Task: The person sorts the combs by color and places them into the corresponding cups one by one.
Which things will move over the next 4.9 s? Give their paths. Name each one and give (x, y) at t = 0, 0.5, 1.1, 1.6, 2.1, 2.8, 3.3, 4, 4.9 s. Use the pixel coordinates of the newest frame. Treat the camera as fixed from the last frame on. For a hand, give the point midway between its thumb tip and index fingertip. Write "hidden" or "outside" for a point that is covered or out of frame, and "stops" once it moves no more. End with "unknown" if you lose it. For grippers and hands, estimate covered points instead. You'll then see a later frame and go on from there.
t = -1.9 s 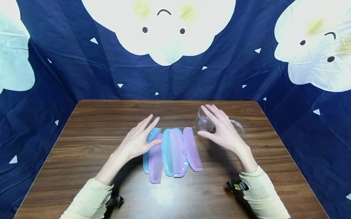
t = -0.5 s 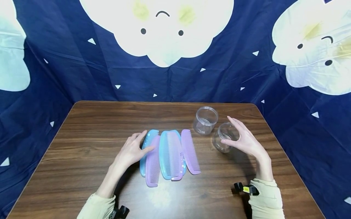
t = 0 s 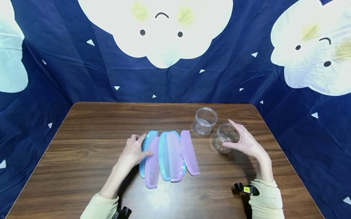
blue plastic comb: (145, 153) (145, 153) (145, 153) (144, 153) (142, 152) (143, 143) (144, 138) (148, 129) (192, 119)
clear plastic cup: (225, 138) (225, 138) (224, 137) (221, 137) (217, 139) (213, 139) (213, 139) (212, 142) (212, 143)
left hand: (144, 143) (145, 145) (144, 143) (138, 139) (136, 137) (135, 131) (135, 128) (139, 123) (184, 115)
right hand: (222, 132) (222, 133) (221, 133) (217, 134) (213, 135) (208, 135) (208, 136) (207, 138) (208, 139)

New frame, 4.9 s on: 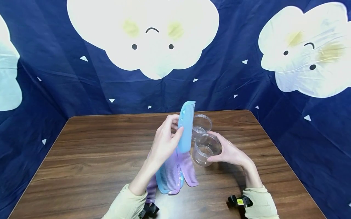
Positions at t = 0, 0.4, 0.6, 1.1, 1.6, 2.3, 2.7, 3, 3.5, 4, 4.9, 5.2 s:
blue plastic comb: (186, 127) (197, 124) (200, 124) (200, 131) (200, 142) stops
blue plastic comb: (161, 173) (161, 173) (161, 173) (161, 173) (161, 173) (161, 173) (161, 173) (161, 173) (161, 173) (161, 167) stops
left hand: (177, 123) (187, 123) (191, 124) (191, 132) (185, 131) (160, 137) (156, 143) (155, 149) (155, 157) (157, 161) stops

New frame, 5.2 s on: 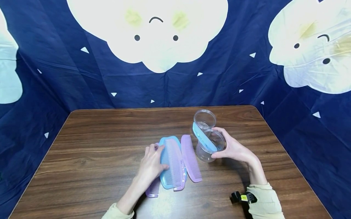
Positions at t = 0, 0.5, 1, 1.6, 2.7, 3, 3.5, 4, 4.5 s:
blue plastic comb: (166, 163) (166, 162) (166, 161) (167, 160) (171, 157) (171, 157) stops
purple plastic comb: (176, 164) (175, 163) (176, 163) (176, 161) (179, 159) (181, 159) stops
left hand: (161, 157) (160, 157) (162, 154) (162, 148) (166, 148) (166, 147) (168, 146) (168, 145) (165, 142)

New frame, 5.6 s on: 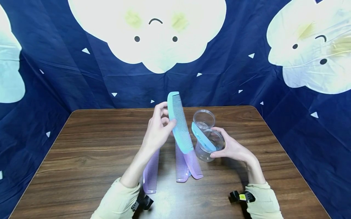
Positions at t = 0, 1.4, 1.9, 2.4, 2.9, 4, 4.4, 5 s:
blue plastic comb: (179, 123) (203, 138) stops
left hand: (168, 112) (183, 118) (173, 127) (173, 134) (174, 135) (176, 138) stops

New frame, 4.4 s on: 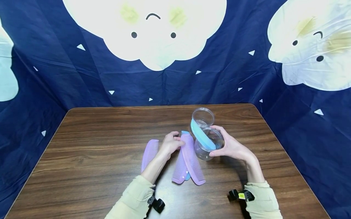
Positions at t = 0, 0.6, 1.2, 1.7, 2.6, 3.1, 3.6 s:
blue plastic comb: (187, 155) (183, 153) (166, 148) (162, 135) (188, 117) (198, 115) (203, 128)
left hand: (177, 139) (174, 139) (158, 132) (157, 119) (173, 93) (181, 97) (179, 104)

